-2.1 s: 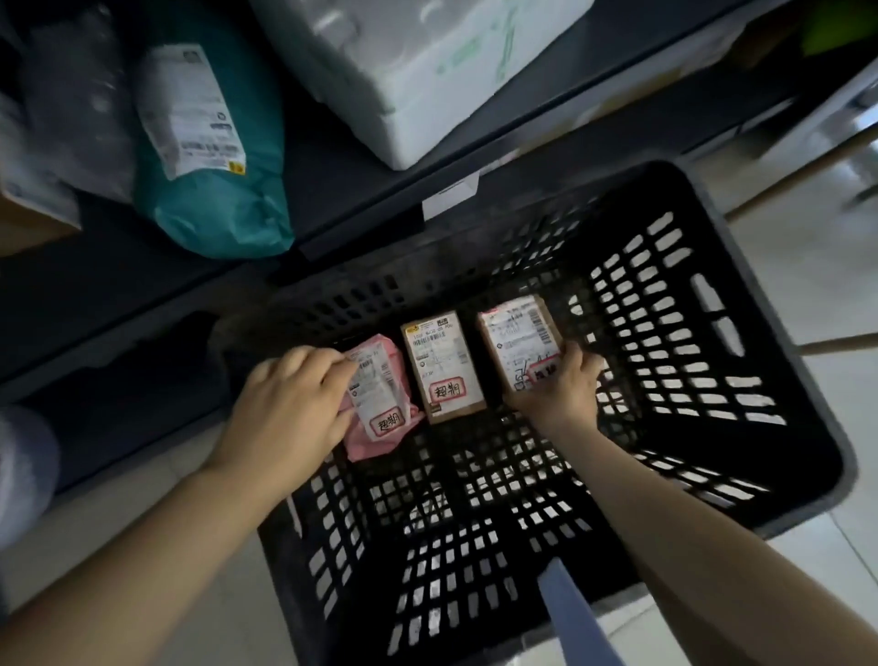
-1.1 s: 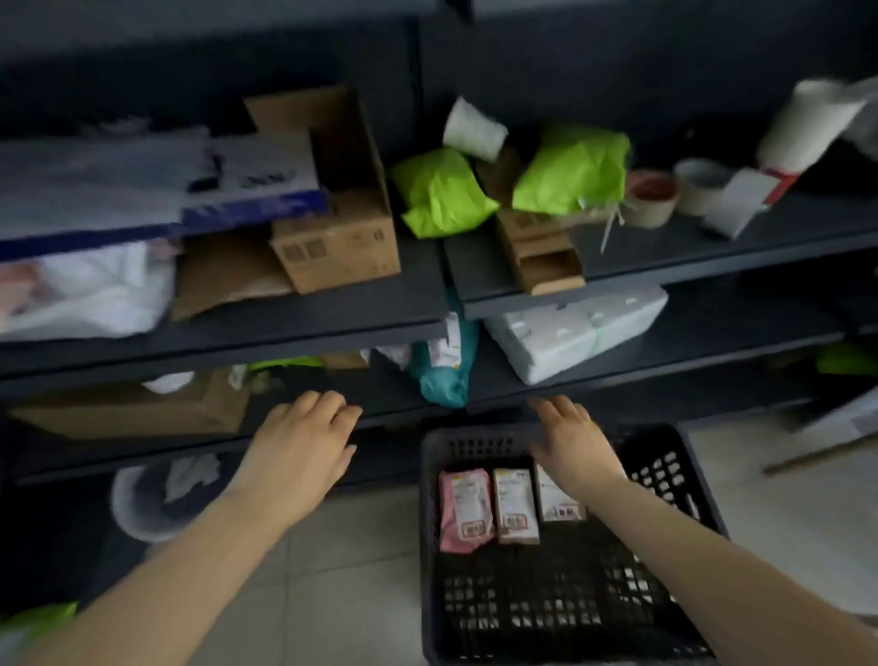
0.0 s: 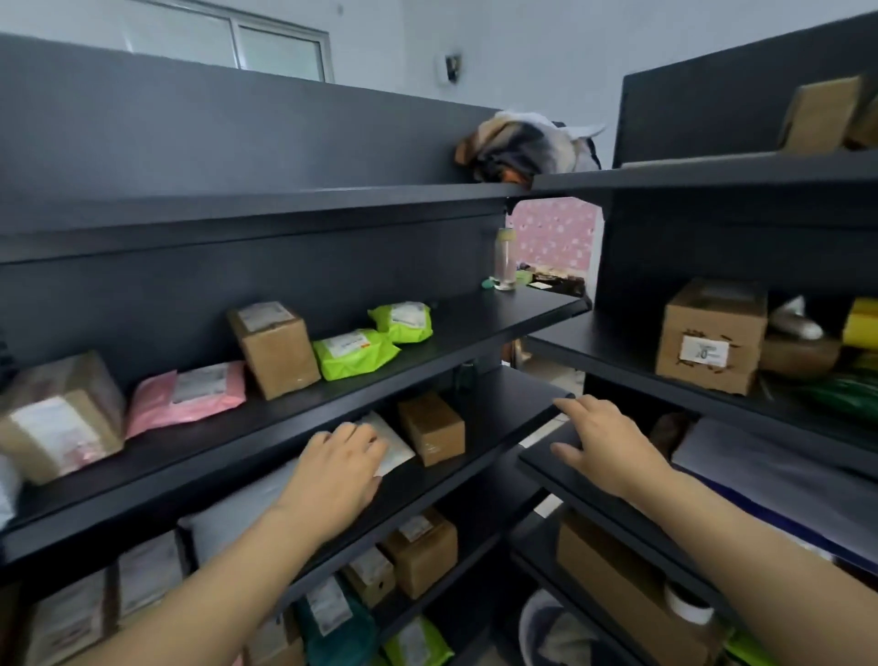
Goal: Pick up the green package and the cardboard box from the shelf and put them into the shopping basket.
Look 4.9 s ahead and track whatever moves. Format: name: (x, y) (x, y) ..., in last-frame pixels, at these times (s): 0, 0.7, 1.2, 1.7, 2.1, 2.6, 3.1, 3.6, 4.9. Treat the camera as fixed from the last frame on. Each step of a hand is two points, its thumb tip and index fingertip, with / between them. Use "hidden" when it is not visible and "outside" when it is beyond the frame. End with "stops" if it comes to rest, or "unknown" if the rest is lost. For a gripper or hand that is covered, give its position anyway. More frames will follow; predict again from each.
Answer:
tall brown box with white top label: (273, 349) (273, 349) (273, 349) (273, 349) (273, 349) (273, 349) (273, 349) (273, 349) (289, 340)
left hand: (365, 508)/(370, 470) (362, 366)/(358, 337) (375, 342)/(359, 319) (365, 352)/(357, 333) (363, 353)/(357, 338) (364, 352)/(359, 339) (360, 357)/(351, 331) (304, 344)/(275, 313) (278, 348)/(260, 318)
right hand: (547, 439)/(550, 388) (426, 344)/(427, 316) (401, 342)/(399, 302) (425, 333)/(427, 336) (397, 308)/(410, 296) (394, 326)/(421, 313) (415, 306)/(429, 272) (343, 331)/(339, 305) (301, 310)/(295, 307)

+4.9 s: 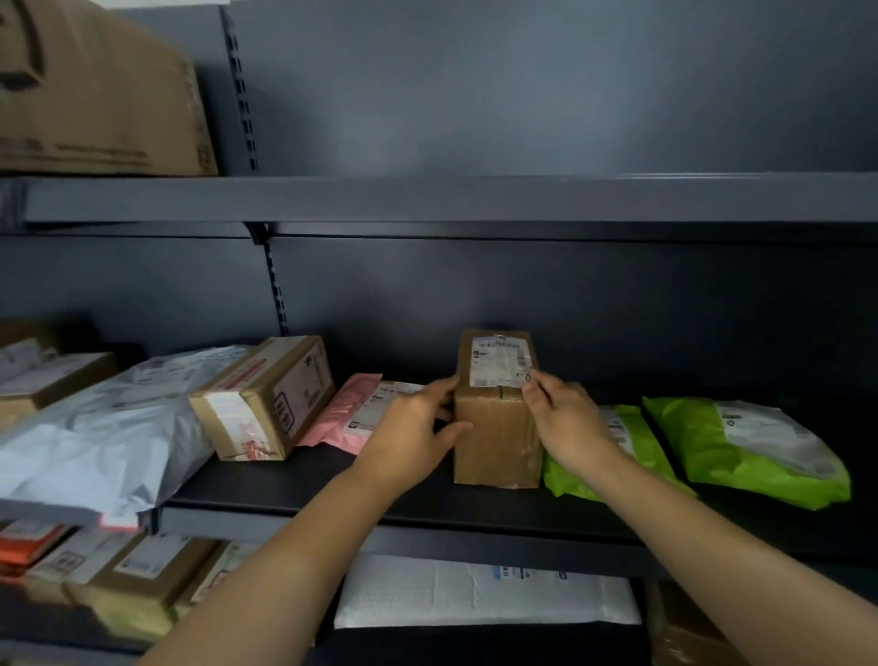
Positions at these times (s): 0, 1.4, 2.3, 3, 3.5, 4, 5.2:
cardboard box with white tape and blue sticker: (265, 397) (260, 398) (270, 369) (268, 322) (286, 371) (343, 566) hidden
tall brown box with white top label: (497, 406) (457, 402) (457, 402) (457, 402) (457, 402) (457, 402) hidden
left hand: (469, 421)/(465, 365) (215, 421)/(242, 372) (230, 355)/(247, 332) (224, 367)/(221, 305) (240, 377)/(257, 348) (235, 615)/(307, 501) unknown
right hand: (525, 374)/(524, 359) (352, 456)/(378, 437) (270, 410)/(297, 375) (284, 391)/(302, 346) (302, 402)/(301, 379) outside unknown

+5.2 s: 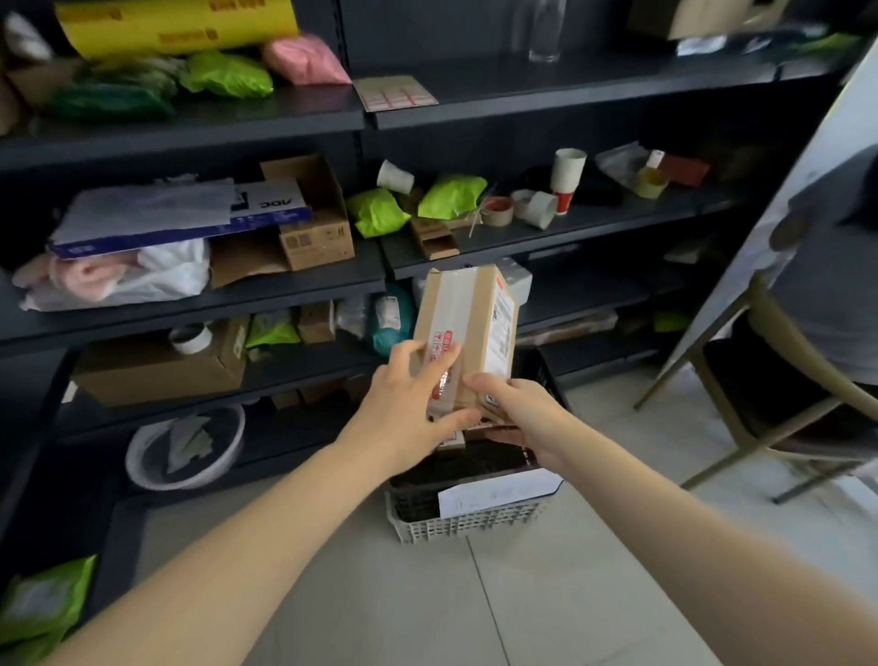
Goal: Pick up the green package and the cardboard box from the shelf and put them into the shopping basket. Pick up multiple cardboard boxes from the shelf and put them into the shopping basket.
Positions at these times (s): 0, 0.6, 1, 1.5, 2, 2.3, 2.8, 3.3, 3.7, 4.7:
cardboard box with white tape and blue sticker: (464, 339) (518, 383) (523, 408) (511, 407) (512, 406) (517, 410) (517, 410) (517, 410) (517, 410) hidden
left hand: (481, 407)/(456, 332) (461, 395)/(469, 374) (458, 410)/(460, 397) (470, 424)/(475, 409) (464, 415)/(471, 402) (476, 363)/(488, 348) (513, 229)/(527, 203) (556, 130)/(563, 96) (456, 166)/(444, 108) unknown
right hand: (460, 375)/(471, 383) (503, 389)/(535, 400) (507, 419)/(551, 407) (499, 423)/(526, 403) (509, 420)/(529, 399) (521, 365)/(535, 343) (584, 233)/(595, 196) (643, 138)/(649, 90) (572, 144)/(552, 81) unknown

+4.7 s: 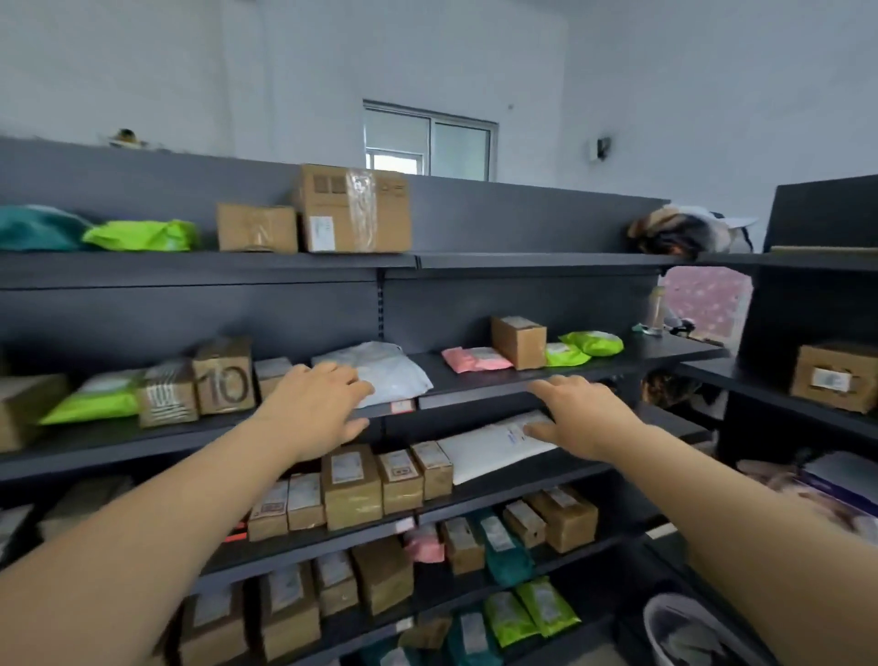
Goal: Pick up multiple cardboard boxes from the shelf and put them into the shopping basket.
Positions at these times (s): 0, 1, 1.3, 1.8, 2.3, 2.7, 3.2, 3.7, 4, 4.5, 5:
cardboard box printed with 10: (224, 376) (224, 376) (224, 376) (224, 376) (224, 376) (223, 373) (229, 375) (229, 375) (230, 375) (230, 375) (247, 374)
large white plastic mailer: (377, 372) (377, 372) (373, 363) (401, 361) stops
small flat cardboard box with white label: (273, 375) (273, 375) (273, 375) (273, 375) (273, 375) (271, 375) (300, 376) (311, 374) (329, 371) (339, 375) (339, 375)
left hand: (377, 414)/(380, 382) (310, 375)/(306, 360) (306, 373)/(303, 357) (365, 375)/(364, 356) (261, 361)/(255, 343) (228, 368)/(223, 338) (228, 371)/(226, 350) (224, 376)/(224, 354) (222, 378)/(220, 355) (225, 350)/(212, 348) (225, 342)/(223, 331)
right hand: (520, 421)/(520, 377) (348, 377)/(343, 348) (352, 385)/(348, 367) (384, 379)/(384, 364) (303, 374)/(302, 356) (262, 389)/(264, 365) (280, 382)/(296, 367) (282, 377)/(301, 368) (304, 373)/(316, 358) (245, 372)/(231, 350) (254, 374)/(260, 381)

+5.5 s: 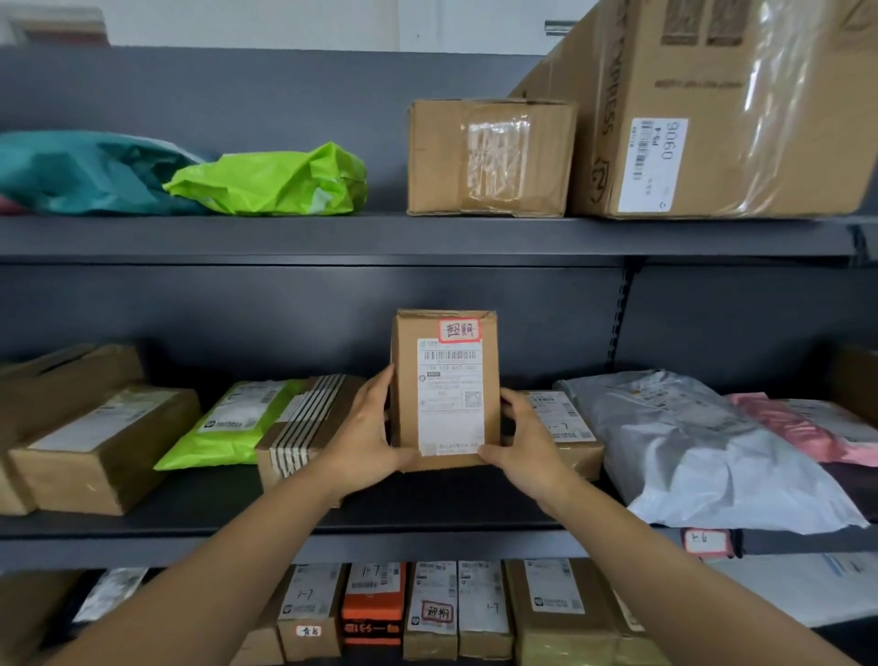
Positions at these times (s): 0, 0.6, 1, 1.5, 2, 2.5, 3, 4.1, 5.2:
cardboard box printed with 10: (446, 389) (459, 413) (583, 564) hidden hidden hidden hidden hidden hidden
left hand: (432, 460)/(405, 353) (433, 484)/(412, 370) (538, 662)/(542, 471) unknown
right hand: (475, 450)/(492, 387) (494, 474)/(508, 414) (621, 642)/(669, 600) unknown

